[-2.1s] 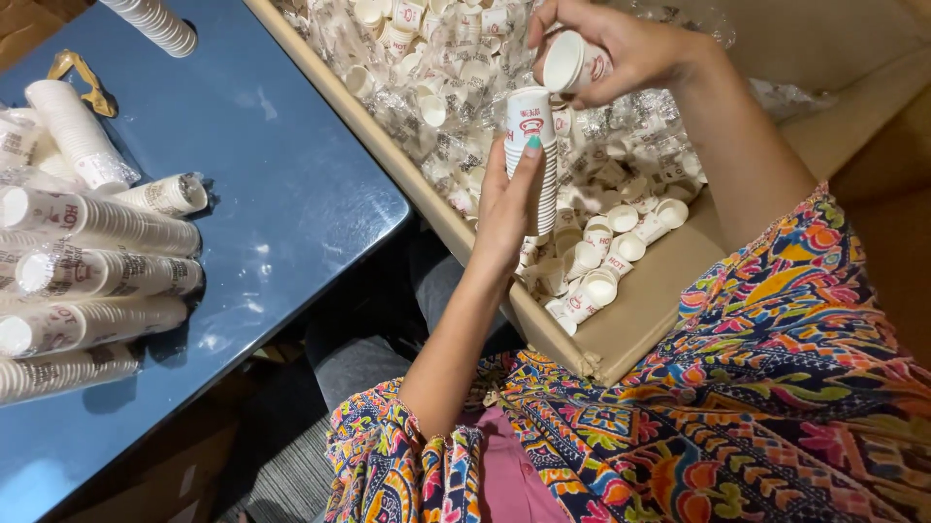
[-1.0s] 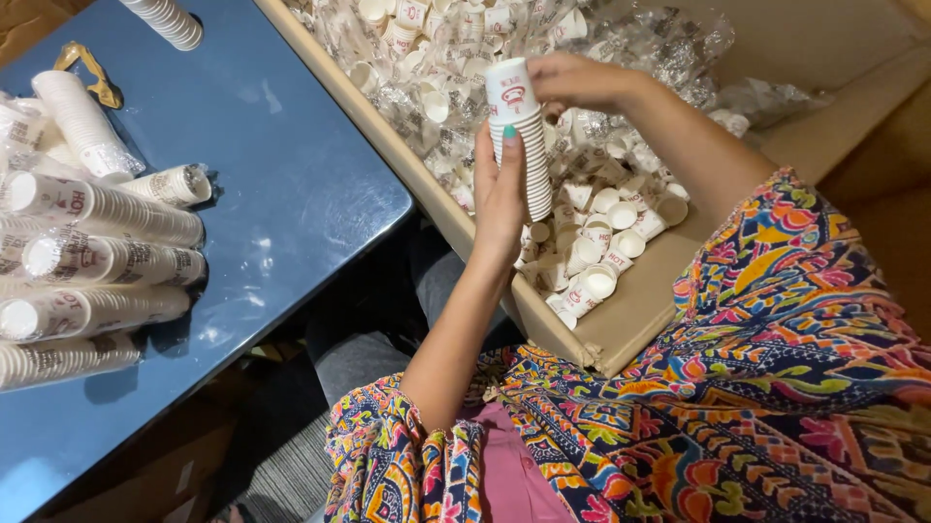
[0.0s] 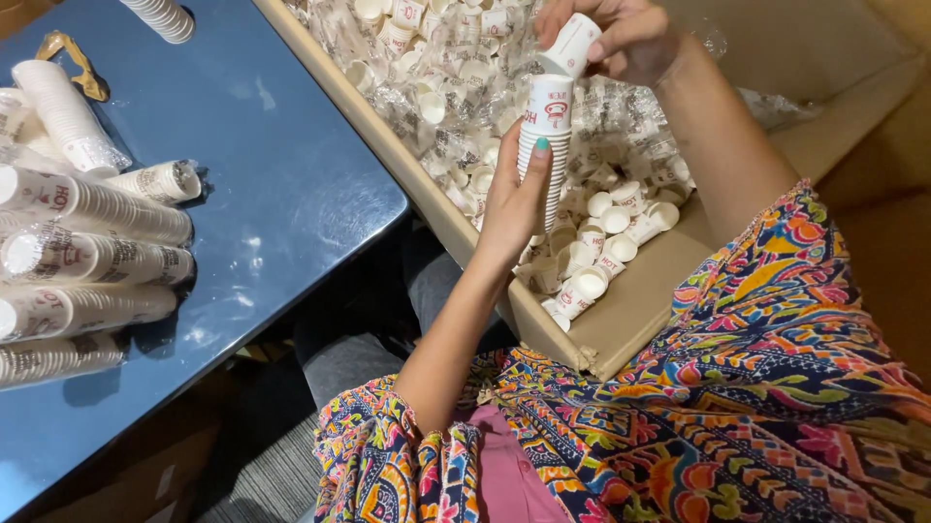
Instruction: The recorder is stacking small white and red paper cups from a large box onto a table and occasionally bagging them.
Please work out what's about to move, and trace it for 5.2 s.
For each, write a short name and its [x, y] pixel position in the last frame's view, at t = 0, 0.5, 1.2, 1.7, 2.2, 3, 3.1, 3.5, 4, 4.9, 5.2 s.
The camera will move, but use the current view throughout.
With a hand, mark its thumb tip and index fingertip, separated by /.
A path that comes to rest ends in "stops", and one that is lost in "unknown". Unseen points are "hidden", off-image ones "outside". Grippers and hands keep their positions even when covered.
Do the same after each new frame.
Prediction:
tall stack of paper cups: [547, 148] [524, 135] [517, 141] [529, 143] [527, 137] [533, 140] [532, 142] [538, 136] [523, 133] [567, 140] [585, 144]
white and red paper cup: [572, 46] [517, 77] [510, 85] [527, 91] hidden hidden hidden hidden hidden hidden hidden
white and red paper cup: hidden hidden hidden [523, 46] [525, 77] [532, 82] [531, 85] hidden hidden hidden hidden
white and red paper cup: hidden hidden hidden hidden hidden [507, 76] [536, 35] [539, 74] [519, 68] hidden hidden
white and red paper cup: hidden hidden hidden hidden hidden hidden hidden hidden hidden [618, 37] [604, 103]
left hand: [541, 145]/[535, 117] [520, 134]/[507, 92] [507, 141]/[493, 106] [521, 139]/[511, 110] [519, 136]/[505, 103] [518, 139]/[513, 109] [518, 140]/[512, 110] [526, 140]/[517, 108] [510, 139]/[506, 107] [548, 154]/[543, 124] [568, 163]/[559, 136]
right hand: [600, 56]/[557, 41] [549, 69]/[488, 56] [498, 107]/[501, 112] [562, 58]/[561, 55] [589, 23]/[555, 35] [523, 88]/[513, 76] [550, 29]/[536, 28] [571, 37]/[540, 53] [523, 192]/[514, 189] [682, 8]/[659, 31] [657, 54]/[637, 78]

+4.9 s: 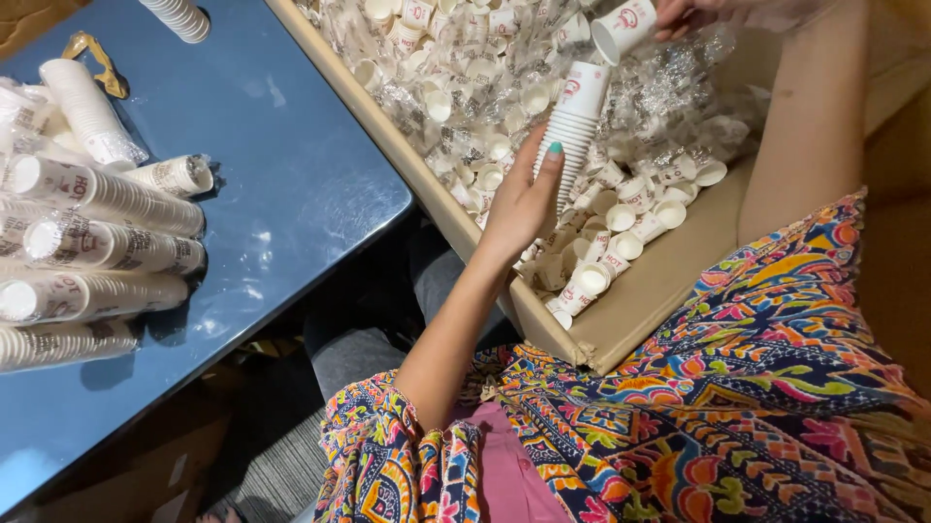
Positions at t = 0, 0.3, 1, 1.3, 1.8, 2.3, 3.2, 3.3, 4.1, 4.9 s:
tall stack of paper cups: [570, 134] [590, 138] [322, 123] [278, 170] [271, 177] stops
clear plastic sleeve: hidden hidden hidden [559, 108] [459, 64] hidden [89, 388] [119, 399] [95, 411] [294, 229]
white and red paper cup: [624, 29] [610, 95] [298, 102] [259, 158] [247, 157] stops
left hand: [551, 148]/[547, 117] [571, 157]/[563, 129] [370, 165]/[317, 134] [327, 188]/[270, 179] [366, 209]/[287, 214] [412, 198]/[406, 161] [386, 186]/[373, 170] [385, 185]/[376, 170] [365, 201]/[364, 196] [432, 199]/[422, 177]
right hand: outside/[666, 22] [663, 46]/[642, 70] [583, 114]/[572, 99] [562, 100]/[578, 97] [569, 23]/outside [482, 139]/[456, 80] [426, 193]/[386, 166] [430, 199]/[414, 184] [450, 175]/[430, 158] [476, 81]/[478, 68]

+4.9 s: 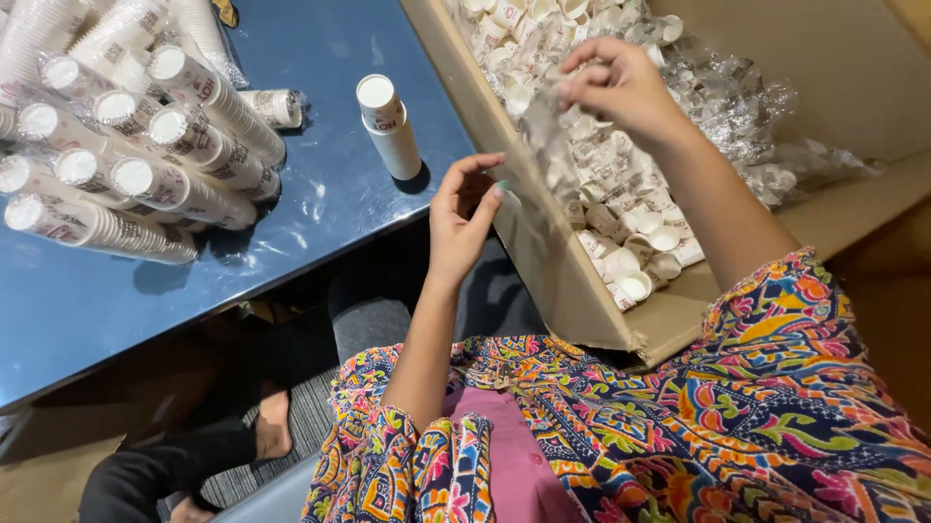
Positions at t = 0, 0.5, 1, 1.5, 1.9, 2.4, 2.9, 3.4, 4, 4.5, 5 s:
tall stack of paper cups: [390, 128] [390, 128] [390, 128] [390, 128] [390, 128] [390, 128] [390, 128] [390, 128] [390, 128] [390, 128] [379, 110]
clear plastic sleeve: hidden [719, 41] [733, 23] stops
clear printed plastic sleeve: hidden hidden [607, 68] [556, 86] [531, 130] [577, 184] [563, 209] [483, 238] [471, 122] [434, 55] [376, 110]
left hand: [503, 186]/[498, 163] [547, 209]/[551, 181] [554, 218]/[558, 192] [492, 163]/[468, 121] [443, 150]/[438, 160] [449, 154]/[450, 145] [472, 168]/[461, 146] [418, 159]/[424, 147] [344, 91]/[357, 91] [350, 86]/[361, 92] [377, 139]/[367, 143]
right hand: [569, 83]/[573, 72] [715, 67]/[749, 30] [618, 77]/[627, 63] [629, 93]/[615, 58] [617, 101]/[599, 80] [573, 79]/[521, 112] [491, 168]/[465, 130] [477, 127]/[471, 138] [391, 40]/[392, 78] [395, 58]/[398, 64] [409, 115]/[422, 121]

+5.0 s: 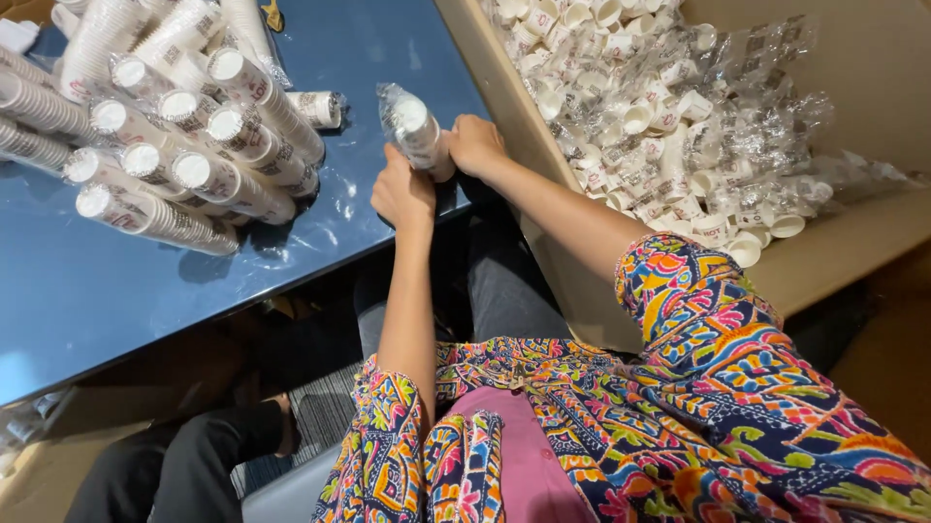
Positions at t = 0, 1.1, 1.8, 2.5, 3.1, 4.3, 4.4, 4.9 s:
tall stack of paper cups: [419, 137] [431, 201] [383, 170] [371, 174] [400, 166] [191, 207] stops
wrapped stack of paper cups: [156, 221] [156, 221] [156, 221] [156, 221] [156, 221] [117, 237] [109, 243] [141, 239]
clear printed plastic sleeve: [413, 128] [437, 182] [389, 162] [377, 168] [405, 161] [191, 207] stops
left hand: [411, 156]/[402, 159] [421, 184]/[395, 138] [406, 177]/[378, 162] [401, 189]/[342, 127] [402, 192]/[339, 125] [250, 229]/[168, 246] [256, 233]/[182, 257] [596, 201]/[598, 173]
right hand: [444, 133]/[456, 140] [429, 112]/[428, 122] [406, 182]/[407, 163] [387, 193]/[390, 170] [401, 160]/[410, 148] [397, 176]/[395, 151] [404, 166]/[402, 142] [654, 112]/[642, 115]

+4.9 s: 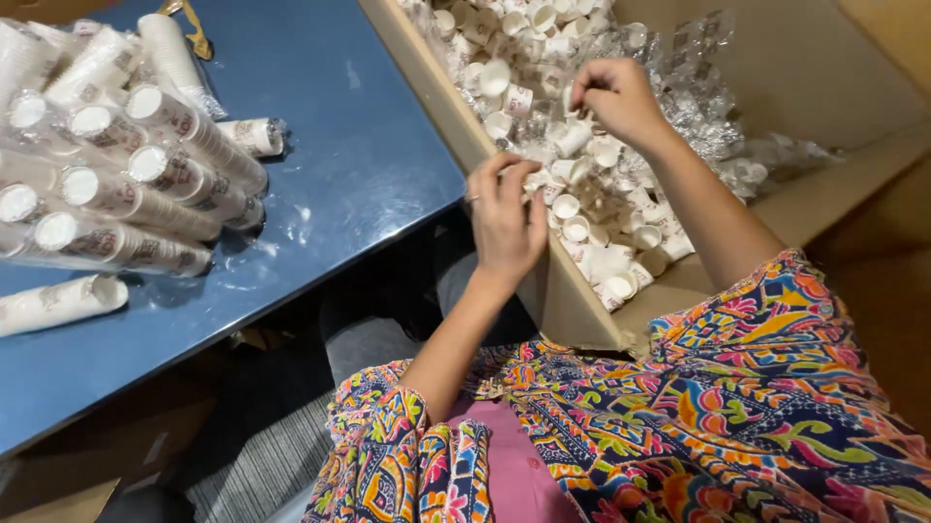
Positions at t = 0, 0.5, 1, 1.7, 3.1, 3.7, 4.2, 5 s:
short stack of paper cups: hidden hidden [572, 81] [553, 122] [551, 132] [556, 123] [551, 131] [559, 133]
left hand: [535, 194]/[530, 166] [575, 218]/[577, 204] [565, 128]/[550, 115] [540, 134]/[540, 131] [548, 135]/[535, 116] [555, 131]/[540, 111] [545, 135]/[535, 116] [556, 135]/[545, 114]
right hand: [583, 99]/[573, 103] [588, 198]/[566, 167] [585, 104]/[574, 59] [570, 140]/[558, 129] [567, 198]/[554, 185] [591, 92]/[592, 94] [576, 193]/[570, 187] [588, 96]/[590, 91]

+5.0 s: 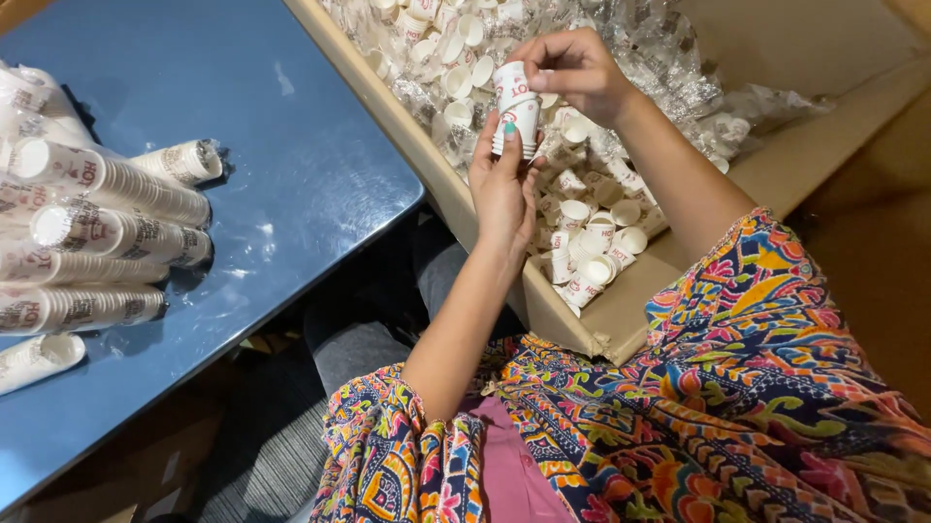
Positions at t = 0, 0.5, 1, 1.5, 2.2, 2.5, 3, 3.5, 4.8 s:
short stack of paper cups: [516, 128] [511, 132] [517, 132] [524, 136] [504, 129] [506, 132] [522, 140] [537, 133] [509, 140]
white and red paper cup: [514, 84] [513, 120] [519, 119] hidden hidden hidden hidden hidden hidden
white and red paper cup: hidden hidden hidden [511, 80] [504, 114] [509, 116] hidden hidden hidden
white and red paper cup: hidden hidden hidden hidden hidden hidden [567, 45] [540, 55] [510, 123]
left hand: [512, 132]/[500, 108] [498, 135]/[493, 114] [504, 134]/[498, 115] [513, 137]/[502, 111] [495, 129]/[489, 114] [497, 130]/[492, 116] [515, 137]/[511, 123] [524, 132]/[524, 115] [487, 143]/[486, 126]
right hand: [537, 88]/[539, 82] [519, 145]/[515, 138] [530, 177]/[519, 160] [524, 69]/[518, 49] [535, 166]/[521, 153] [541, 188]/[531, 183] [553, 38]/[573, 25] [542, 40]/[530, 30] [522, 215]/[519, 205]

